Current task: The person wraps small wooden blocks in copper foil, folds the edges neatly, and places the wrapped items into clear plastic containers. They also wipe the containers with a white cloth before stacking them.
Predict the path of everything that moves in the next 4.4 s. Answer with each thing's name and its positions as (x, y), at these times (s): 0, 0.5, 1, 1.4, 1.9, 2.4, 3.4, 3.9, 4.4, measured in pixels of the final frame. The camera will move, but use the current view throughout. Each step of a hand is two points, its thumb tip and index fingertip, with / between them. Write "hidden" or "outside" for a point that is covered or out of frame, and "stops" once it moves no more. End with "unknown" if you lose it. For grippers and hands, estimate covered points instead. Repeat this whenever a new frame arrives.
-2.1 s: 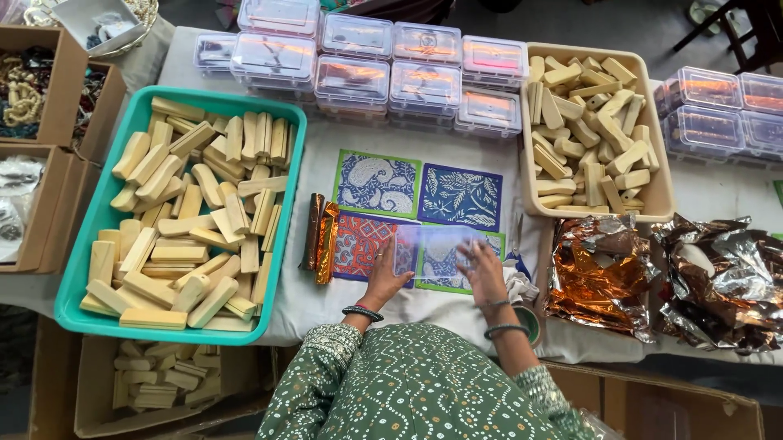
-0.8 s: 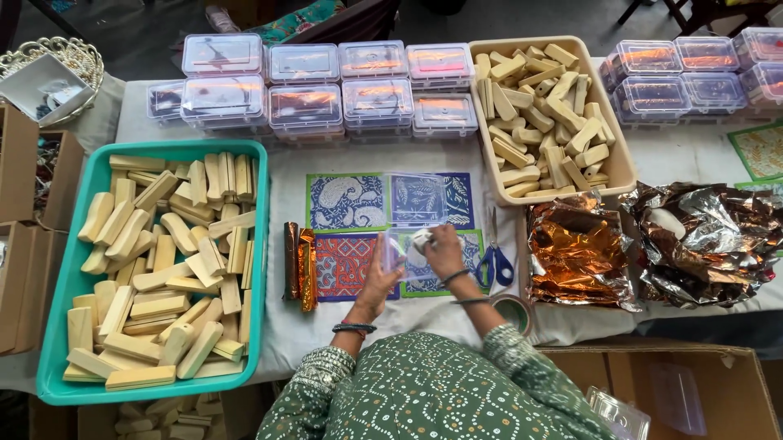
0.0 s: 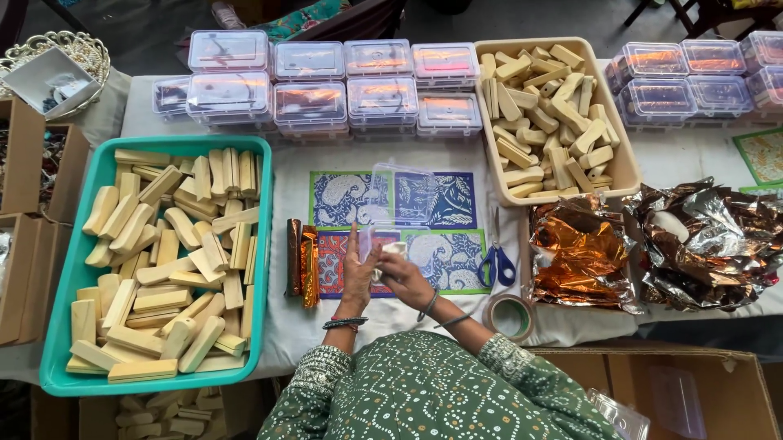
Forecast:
clear plastic container: (394, 218) (409, 227) (396, 214) (411, 240) (414, 247) (396, 215) (408, 219) (413, 220) (392, 226)
white cloth: (390, 254) (408, 245) (400, 250) (409, 203) (411, 220) (432, 233) (418, 246) (434, 247) (430, 254)
left hand: (380, 246)/(355, 223) (392, 251)/(373, 222) (378, 245)/(356, 222) (406, 264)/(391, 231) (410, 271)/(405, 238) (386, 246)/(372, 224) (392, 240)/(382, 220) (396, 240)/(389, 219) (364, 231)/(361, 221)
right hand: (382, 278)/(374, 267) (415, 254)/(417, 243) (410, 252)/(405, 247) (419, 210)/(420, 197) (421, 219)/(420, 209) (405, 247)/(402, 235) (396, 277)/(386, 272) (414, 268)/(411, 268) (446, 258)/(443, 246)

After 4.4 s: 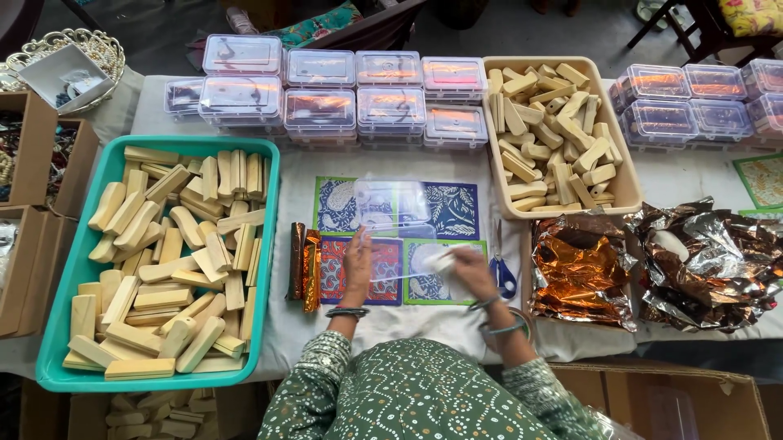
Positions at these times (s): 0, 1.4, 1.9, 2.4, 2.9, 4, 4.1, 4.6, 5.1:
white cloth: (434, 260) (509, 224) stops
dark brown foil-wrapped block: (296, 262) (296, 262) (301, 259) (303, 253) (340, 241) (389, 235) (390, 234) (404, 232) (400, 234)
left hand: (369, 236)/(367, 226) (315, 300)/(312, 295) (320, 309)/(312, 299) (321, 319)/(318, 307) (330, 302)/(328, 295) (390, 272)/(386, 248) (393, 265)/(387, 240) (391, 259)/(384, 235) (391, 257)/(380, 235)
right hand: (450, 266)/(447, 254) (363, 269)/(363, 265) (324, 258)/(306, 254) (317, 257)/(313, 257) (365, 244)/(359, 238) (405, 236)/(396, 229) (405, 236)/(397, 228) (440, 243)/(434, 233) (431, 250)/(427, 236)

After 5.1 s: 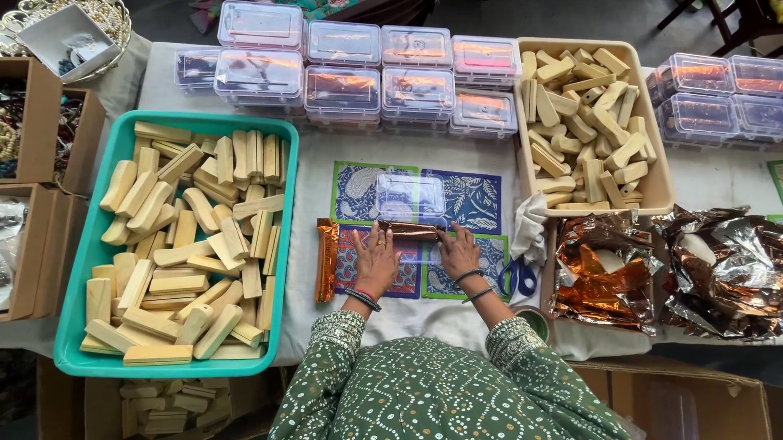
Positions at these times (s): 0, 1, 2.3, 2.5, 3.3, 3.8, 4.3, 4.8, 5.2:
orange copper foil-wrapped block: (327, 260) (325, 256) (366, 242) (393, 251) (410, 245) stops
left hand: (400, 253)/(389, 229) (350, 253)/(347, 240) (360, 260)/(351, 253) (389, 266)/(384, 256) (404, 252)/(397, 234) (383, 250)/(386, 240) (396, 264)/(382, 241) stops
right hand: (440, 246)/(437, 231) (443, 247)/(442, 232) (415, 256)/(415, 241) (402, 250)/(398, 228) (427, 244)/(426, 240) (426, 237)/(429, 236) (426, 244)/(436, 239) (434, 250)/(435, 246) (439, 253)/(438, 244)

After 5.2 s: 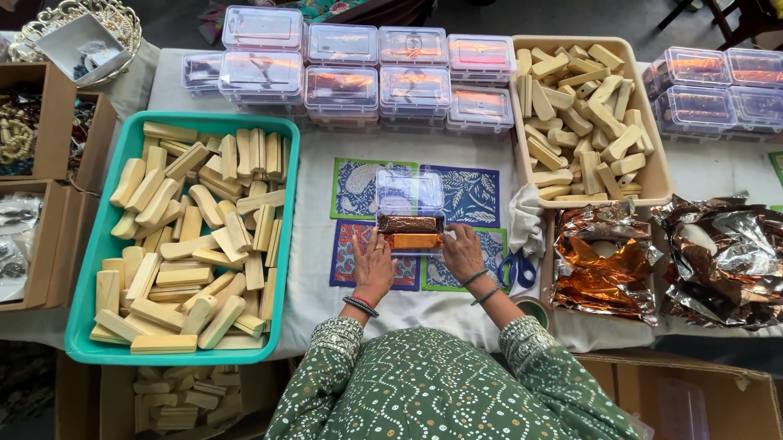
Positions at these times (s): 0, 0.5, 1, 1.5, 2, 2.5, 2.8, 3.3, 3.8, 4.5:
right hand: (441, 247)/(440, 238) (430, 252)/(433, 241) (431, 251)/(438, 237) (427, 255)/(436, 234) (428, 255)/(437, 236) (427, 256)/(435, 239) (427, 256)/(435, 239) (428, 257)/(441, 242) (431, 260)/(441, 241) (426, 255)/(441, 237)

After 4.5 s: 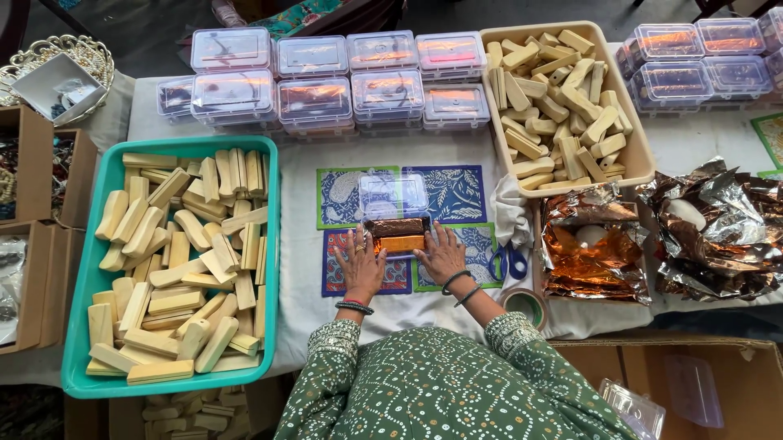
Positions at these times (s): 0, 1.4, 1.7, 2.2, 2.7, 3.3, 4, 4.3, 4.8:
clear plastic container: (396, 218) (391, 189) (392, 187) (392, 189) (395, 189) (397, 205) (397, 208) stops
dark brown foil-wrapped block: (398, 227) (393, 196) (395, 195) (394, 198) (393, 196) (396, 201) stops
orange copper foil-wrapped block: (400, 244) (396, 212) (397, 211) (396, 214) (395, 212) (398, 216) (397, 218) stops
left hand: (385, 249)/(368, 232) (374, 232)/(364, 209) (378, 237)/(369, 219) (378, 240)/(367, 220) (375, 231)/(367, 219) (378, 234)/(370, 215) (382, 241)/(371, 224) stops
right hand: (416, 252)/(429, 233) (420, 170)/(432, 160) (422, 168)/(429, 163) (423, 175)/(429, 162) (434, 183)/(429, 166) (428, 214)/(428, 202) (425, 226)/(430, 214) (424, 225)/(426, 217) (425, 232)/(430, 218)

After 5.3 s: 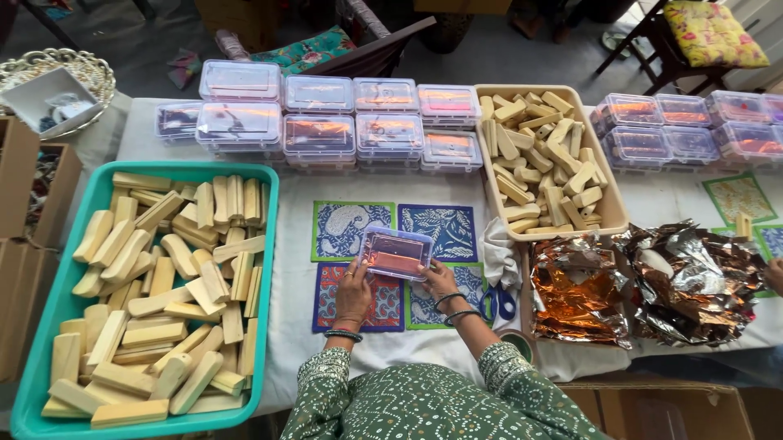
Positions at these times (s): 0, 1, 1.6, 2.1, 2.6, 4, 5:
clear plastic container: (395, 253) (405, 253) (402, 253) (385, 238) (379, 179) (320, 77) (311, 84)
dark brown foil-wrapped block: (396, 247) (403, 247) (401, 246) (385, 232) (379, 172) (320, 69) (311, 77)
orange copper foil-wrapped block: (393, 263) (404, 263) (402, 262) (386, 248) (381, 190) (321, 84) (312, 91)
left hand: (364, 276)/(364, 261) (371, 270)/(373, 270) (371, 269)/(375, 269) (338, 262)/(347, 260) (339, 291)/(350, 300) (356, 301)/(357, 310) (324, 291)/(341, 303)
right hand: (419, 265)/(424, 257) (428, 282)/(442, 245) (423, 281)/(438, 244) (419, 251)/(422, 237) (413, 195)/(414, 185) (355, 88)/(358, 85) (443, 292)/(439, 286)

